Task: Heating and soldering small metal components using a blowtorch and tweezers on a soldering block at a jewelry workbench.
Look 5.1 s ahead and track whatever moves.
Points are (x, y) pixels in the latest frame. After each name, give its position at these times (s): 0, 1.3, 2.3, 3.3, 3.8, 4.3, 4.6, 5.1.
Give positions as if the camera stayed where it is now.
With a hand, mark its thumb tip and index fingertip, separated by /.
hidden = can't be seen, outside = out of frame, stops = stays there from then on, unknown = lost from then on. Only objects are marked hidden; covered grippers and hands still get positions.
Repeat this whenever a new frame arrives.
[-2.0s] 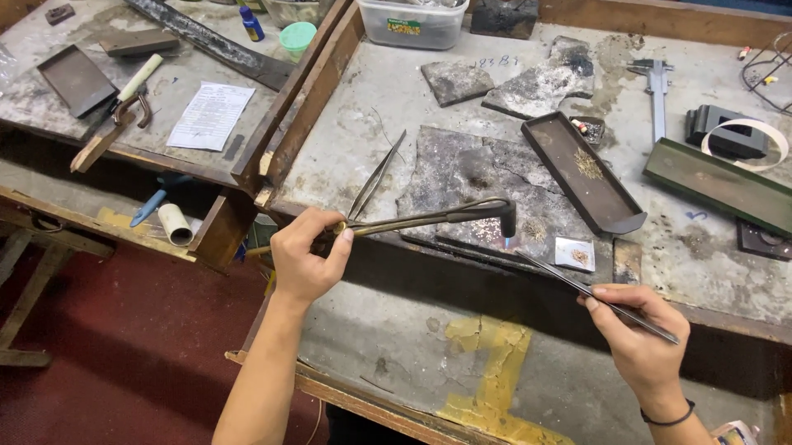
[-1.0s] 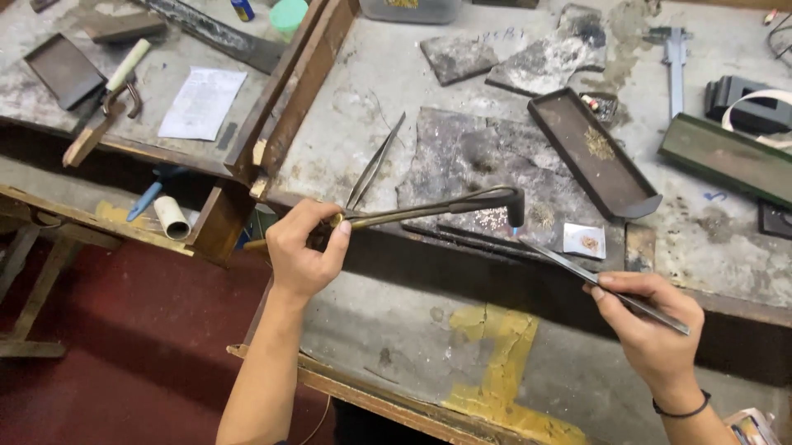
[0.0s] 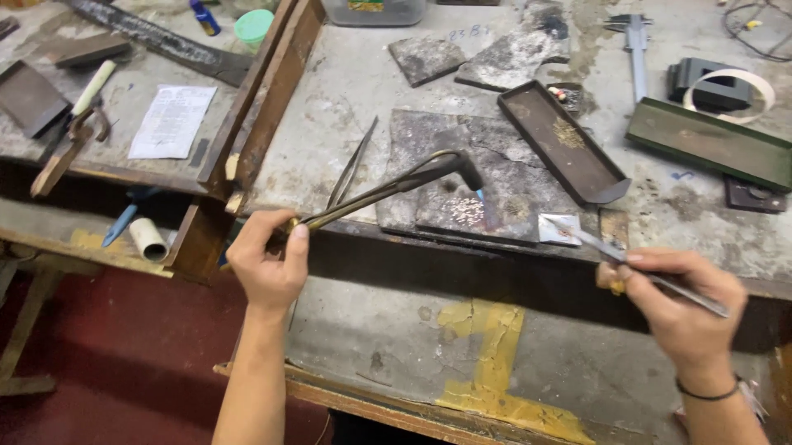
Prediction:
long steel tweezers: (643, 269) (611, 266) (613, 268) (620, 269) (583, 291) (564, 291) (629, 264) (619, 261)
right hand: (626, 269)/(634, 260) (602, 268)/(612, 261) (602, 267)/(611, 261) (609, 267)/(617, 263) (567, 295)/(575, 291) (557, 298)/(564, 295) (619, 268)/(624, 259) (613, 265)/(614, 257)

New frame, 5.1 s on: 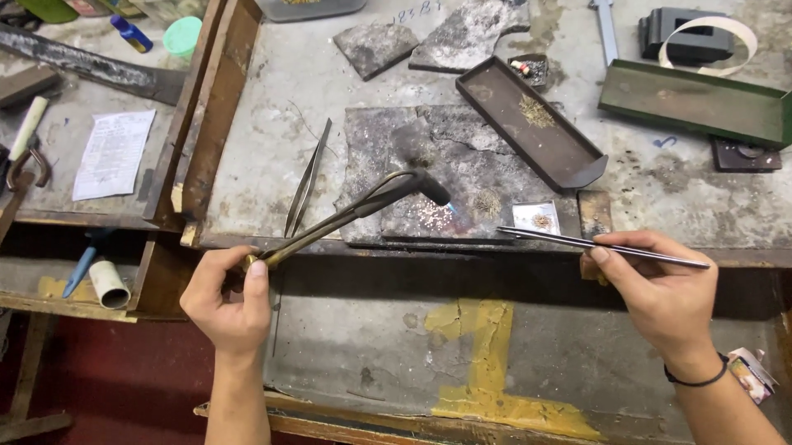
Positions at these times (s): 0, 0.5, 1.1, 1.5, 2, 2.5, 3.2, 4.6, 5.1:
brass blowtorch: (332, 224) (335, 226) (313, 216) (306, 213) (306, 213) (309, 214) (328, 219) (341, 220) (343, 220)
long steel tweezers: (601, 247) (594, 252) (543, 241) (540, 238) (541, 238) (559, 246) (584, 248) (554, 256) (550, 255)
left hand: (255, 262)/(253, 252) (257, 263)/(255, 253) (234, 262)/(232, 253) (229, 261)/(231, 251) (234, 259)/(233, 250) (235, 260)/(235, 251) (251, 259)/(250, 249) (266, 256)/(262, 249) (267, 256)/(263, 250)
right hand: (595, 253)/(595, 243) (587, 254)/(592, 249) (533, 241)/(540, 234) (533, 238)/(539, 232) (534, 238)/(540, 232) (552, 245)/(555, 241) (574, 249)/(581, 242) (545, 260)/(554, 251) (542, 256)/(549, 250)

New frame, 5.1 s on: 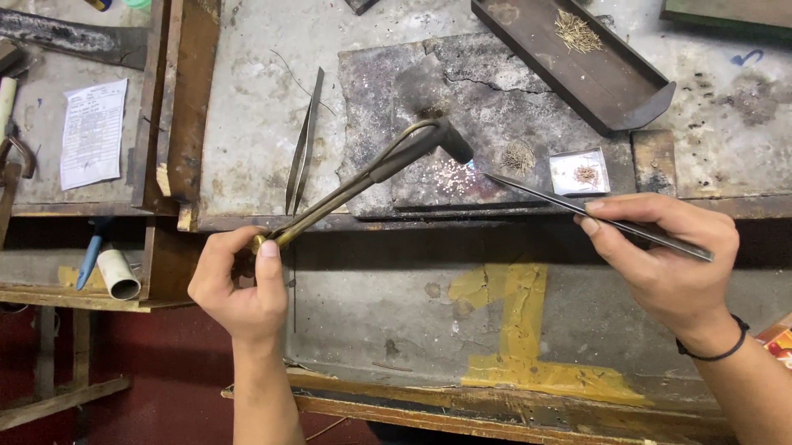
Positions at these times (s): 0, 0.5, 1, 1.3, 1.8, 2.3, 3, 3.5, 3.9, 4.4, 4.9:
brass blowtorch: (346, 192) (346, 191) (338, 190) (312, 191) (321, 191) (326, 193) (334, 194) (331, 178) (327, 180) stops
long steel tweezers: (596, 216) (596, 217) (597, 217) (715, 226) (738, 236) (713, 237) (655, 222) (600, 219) (602, 214) (573, 196) (584, 200)
left hand: (264, 242)/(261, 234) (264, 243)/(260, 234) (256, 245)/(254, 235) (236, 250)/(236, 238) (250, 245)/(248, 235) (255, 247)/(254, 235) (255, 249)/(254, 238) (258, 238)/(256, 227) (255, 239)/(252, 228) stops
right hand: (586, 218)/(595, 210) (583, 220)/(591, 210) (584, 221)/(594, 211) (695, 224)/(709, 213) (715, 233)/(717, 227) (696, 224)/(714, 217) (643, 217)/(650, 212) (591, 222)/(599, 212) (593, 215)/(600, 206) (566, 195)/(569, 189) (576, 202)/(583, 190)

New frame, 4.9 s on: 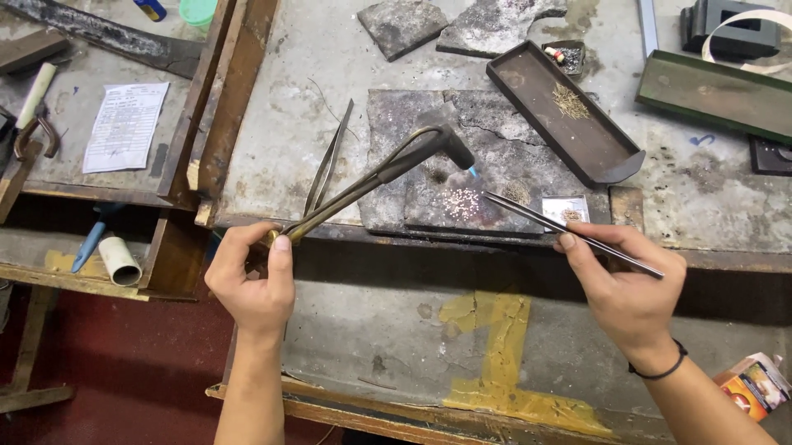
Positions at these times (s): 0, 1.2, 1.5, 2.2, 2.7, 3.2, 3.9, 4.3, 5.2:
brass blowtorch: (350, 194) (356, 203) (365, 211) (375, 215) (379, 216) (379, 216) (378, 214) (378, 217) (351, 210)
long steel tweezers: (572, 235) (592, 242) (604, 253) (607, 260) (605, 259) (601, 259) (598, 260) (598, 260) (688, 251)
left hand: (278, 236)/(275, 227) (279, 241)/(277, 231) (288, 243)/(286, 233) (297, 243)/(296, 235) (300, 244)/(297, 237) (302, 244)/(299, 235) (301, 244)/(297, 235) (301, 244)/(298, 236) (280, 245)/(278, 237)
right hand: (565, 235)/(571, 226) (584, 244)/(587, 234) (597, 262)/(603, 248) (602, 263)/(605, 260) (599, 262)/(604, 259) (596, 259)/(600, 256) (593, 262)/(597, 258) (592, 262)/(597, 257) (682, 250)/(687, 245)

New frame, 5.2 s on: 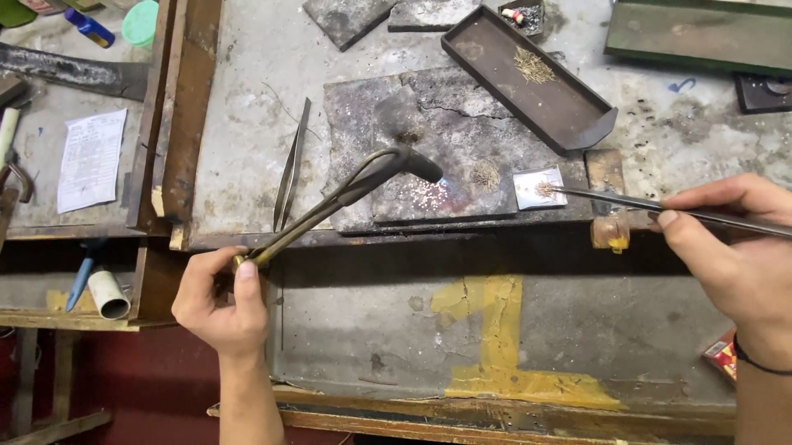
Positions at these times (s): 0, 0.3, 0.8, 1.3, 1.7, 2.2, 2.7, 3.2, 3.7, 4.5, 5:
brass blowtorch: (316, 215) (316, 216) (313, 212) (315, 214) (315, 215) (317, 215) (307, 210) (306, 208) (309, 209) (320, 210) (332, 209)
long steel tweezers: (674, 209) (677, 211) (652, 236) (612, 225) (611, 226) (612, 229) (515, 253) (532, 248) (563, 243) (611, 230) (567, 237)
left hand: (243, 263)/(243, 253) (244, 263)/(244, 254) (239, 262)/(240, 252) (239, 264)/(238, 252) (241, 264)/(239, 252) (242, 263)/(240, 253) (233, 262)/(233, 252) (235, 263)/(233, 253) (236, 262)/(234, 253) (247, 258)/(244, 250) (258, 255)/(254, 248)
right hand: (667, 208)/(673, 202) (668, 208)/(669, 202) (606, 226)/(624, 211) (593, 223)/(604, 213) (591, 227)/(603, 219) (592, 227)/(604, 219) (503, 256)/(512, 248) (521, 248)/(532, 241) (547, 242)/(560, 234) (589, 221)/(597, 220) (553, 239)/(559, 231)

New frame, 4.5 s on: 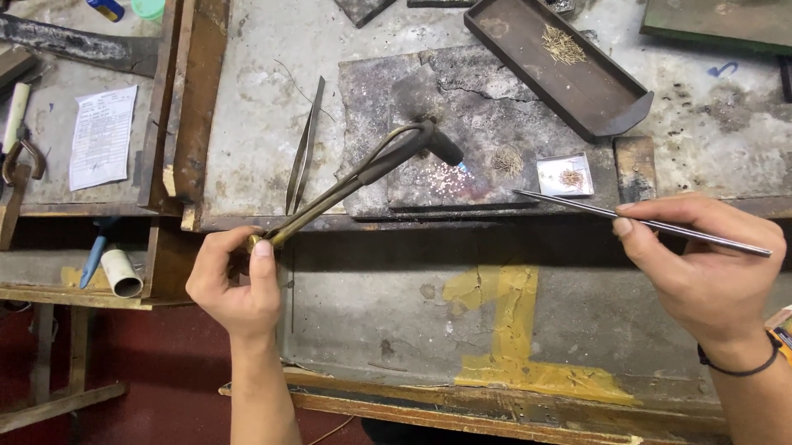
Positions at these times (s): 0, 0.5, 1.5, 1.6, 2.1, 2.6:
long steel tweezers: (641, 222) (593, 228) (589, 223) (587, 223) (585, 222) (693, 210)
right hand: (618, 212)/(626, 212) (579, 230)/(585, 222) (578, 222)/(584, 215) (577, 224)/(582, 217) (575, 224)/(580, 216) (680, 215)/(686, 204)

